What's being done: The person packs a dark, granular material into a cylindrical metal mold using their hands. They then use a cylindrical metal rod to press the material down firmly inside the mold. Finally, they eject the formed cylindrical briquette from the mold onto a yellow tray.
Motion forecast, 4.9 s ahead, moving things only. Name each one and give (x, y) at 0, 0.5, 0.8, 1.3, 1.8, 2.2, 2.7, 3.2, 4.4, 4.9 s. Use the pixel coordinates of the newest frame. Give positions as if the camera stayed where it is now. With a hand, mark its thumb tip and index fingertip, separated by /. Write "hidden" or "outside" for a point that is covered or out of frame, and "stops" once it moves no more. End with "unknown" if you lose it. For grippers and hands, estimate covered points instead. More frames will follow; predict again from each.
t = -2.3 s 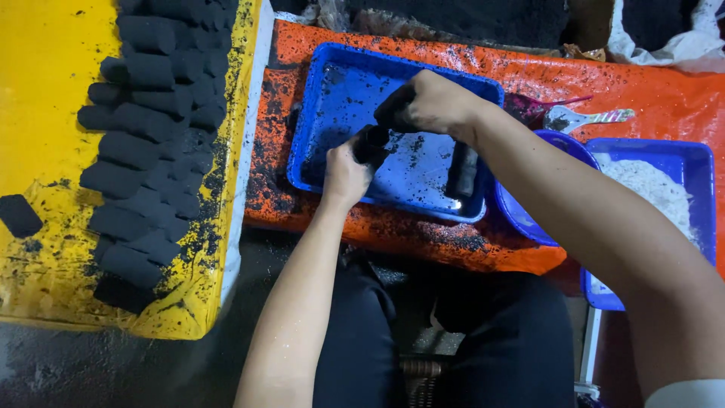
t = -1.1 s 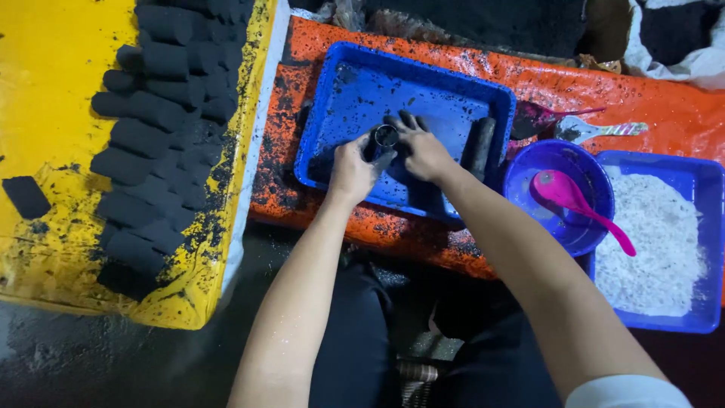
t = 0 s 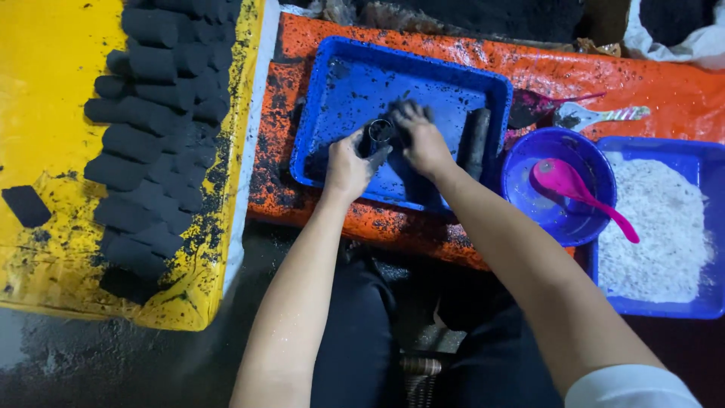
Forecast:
left hand: (393, 147)/(385, 133) (389, 147)/(382, 132) (392, 145)/(383, 130) (391, 148)/(383, 134) (394, 146)/(385, 127) (390, 148)/(384, 131) (373, 149)/(380, 136) stops
right hand: (403, 151)/(393, 115) (392, 147)/(397, 102) (424, 119)/(409, 93) (427, 161)/(407, 149) (418, 149)/(406, 143) (398, 112)/(396, 99) (401, 125)/(390, 125) (378, 133)/(375, 106) (392, 122)/(389, 120) (393, 125)/(402, 124)

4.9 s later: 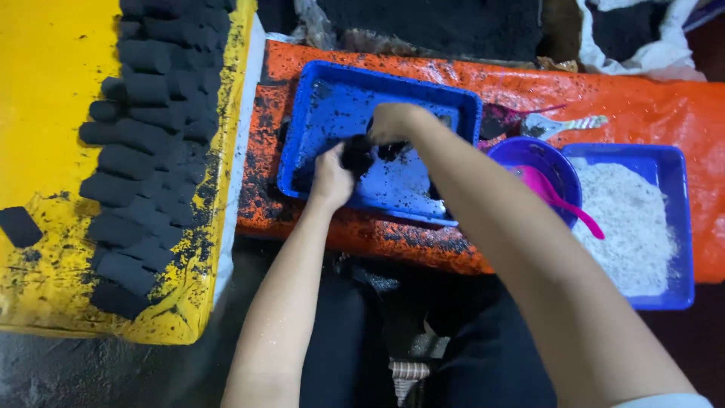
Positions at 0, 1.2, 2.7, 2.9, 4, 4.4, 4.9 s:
cylindrical metal mold: (357, 153) (392, 154) (391, 148) stops
dark cylindrical metal rod: hidden (472, 105) (380, 119) (385, 116) (396, 107) (389, 110) (372, 106)
left hand: (356, 163)/(365, 146) (395, 162)/(398, 147) (409, 151)/(389, 153) (416, 149)/(408, 153) (404, 152)/(390, 153) (406, 152)/(390, 158) (416, 151)/(404, 153)
right hand: (373, 138)/(382, 138) (462, 107)/(480, 50) (402, 120)/(406, 125) (404, 114)/(410, 118) (410, 126)/(414, 114) (407, 127)/(403, 114) (391, 111)/(391, 109)

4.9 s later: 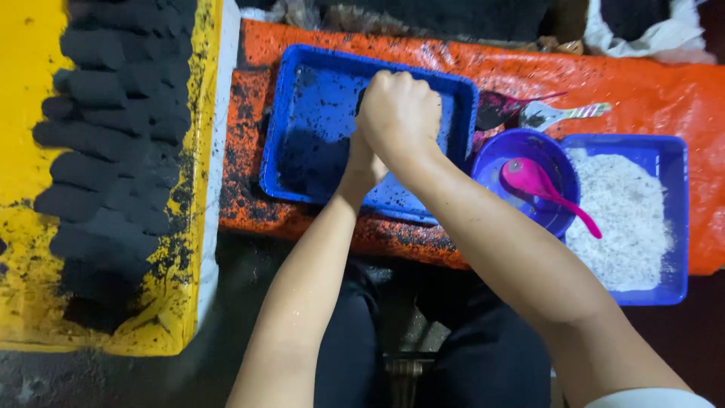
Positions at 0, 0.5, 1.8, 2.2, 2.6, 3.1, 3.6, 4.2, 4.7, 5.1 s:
cylindrical metal mold: (387, 143) (389, 143) hidden hidden hidden hidden (378, 141) (380, 149) (380, 155) (381, 160)
dark cylindrical metal rod: (361, 104) (377, 108) (376, 115) (373, 105) (375, 103) (368, 103) (375, 112) (361, 95) (379, 129) (376, 144)
left hand: (410, 146)/(397, 148) (409, 150)/(400, 150) (432, 140)/(421, 146) (415, 130)/(408, 137) (421, 142)/(416, 150) (407, 133)/(407, 140) (391, 115)/(394, 121) (375, 114)/(382, 117) (361, 107)/(370, 107) (337, 100)/(349, 98)
right hand: (383, 106)/(383, 102) (393, 98)/(400, 91) (392, 125)/(396, 111) (388, 108)/(395, 101) (391, 110)/(396, 102) (386, 111)/(391, 99) (386, 118)/(393, 105) (365, 90)/(380, 92) (374, 144)/(382, 119) (384, 139)/(373, 132)

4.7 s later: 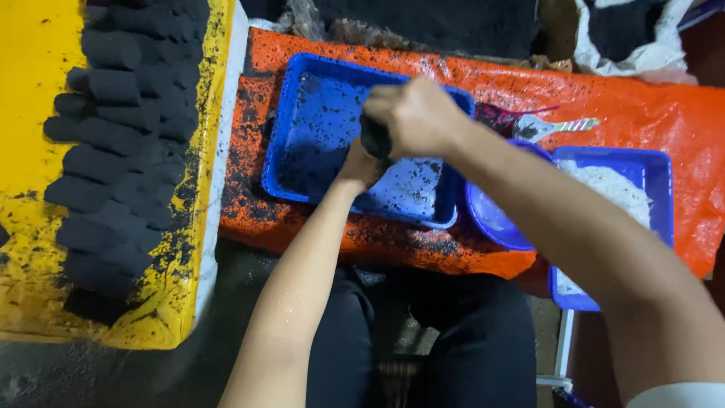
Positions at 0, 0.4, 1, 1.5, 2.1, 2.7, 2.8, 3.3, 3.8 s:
dark cylindrical metal rod: (376, 134) (374, 148) (360, 130) (365, 132) (359, 117) (358, 142) (354, 144) (348, 127) (380, 129)
left hand: (359, 113)/(368, 114) (337, 106)/(348, 104) (365, 139)/(373, 146) (363, 138)/(371, 143) (372, 142)/(379, 145) (370, 136)/(374, 137) (368, 135)/(371, 135) (389, 148)/(387, 148) (386, 143)/(380, 140)
right hand: (371, 148)/(379, 124) (380, 143)/(371, 137) (376, 132)/(383, 129) (378, 141)/(381, 125) (377, 116)/(378, 123) (365, 147)/(360, 136) (359, 148)/(355, 139) (367, 119)/(366, 120) (389, 140)/(389, 121)

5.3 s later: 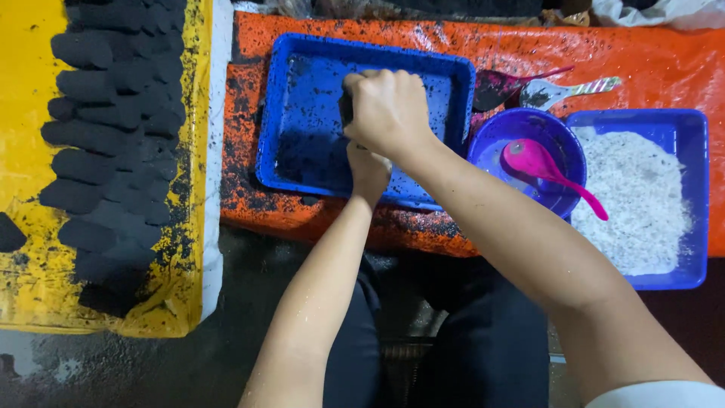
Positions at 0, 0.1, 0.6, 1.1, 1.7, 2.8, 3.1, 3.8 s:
dark cylindrical metal rod: (348, 109) (348, 103) (346, 125) (348, 109) (344, 110) (361, 100) (356, 90) (364, 92)
left hand: (379, 158)/(373, 129) (379, 157)/(373, 128) (371, 149)/(365, 121) (371, 150)/(366, 123) (407, 167)/(404, 141) (397, 117)/(402, 104) (397, 125)/(383, 135) (393, 125)/(383, 129)
right hand: (360, 122)/(363, 105) (359, 114)/(363, 95) (355, 136)/(350, 119) (357, 111)/(359, 102) (363, 104)/(363, 103) (382, 98)/(389, 94) (379, 92)/(380, 99) (383, 99)/(380, 94)

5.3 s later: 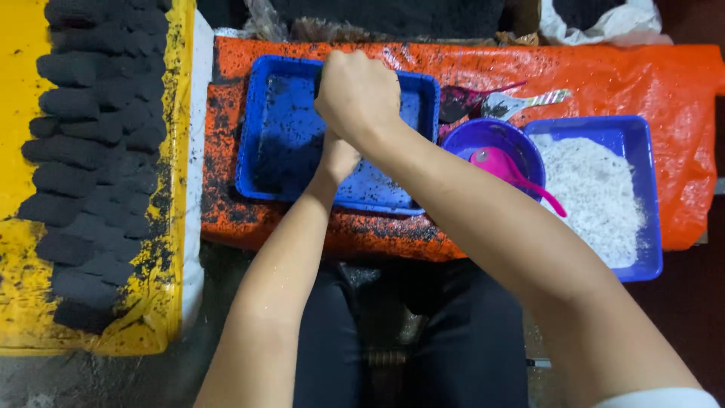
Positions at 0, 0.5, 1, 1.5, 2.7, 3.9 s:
cylindrical metal mold: hidden (346, 135) (300, 138) (273, 133) outside outside
dark cylindrical metal rod: (323, 86) (414, 87) (403, 154) (367, 179) (12, 387) (4, 382)
left hand: (369, 136)/(363, 126) (366, 147)/(356, 132) (285, 119)/(296, 132) (261, 113)/(276, 129) outside outside
right hand: (340, 96)/(339, 91) (432, 65)/(439, 68) (423, 166)/(416, 156) (392, 203)/(382, 186) outside/(51, 382) outside/(54, 370)

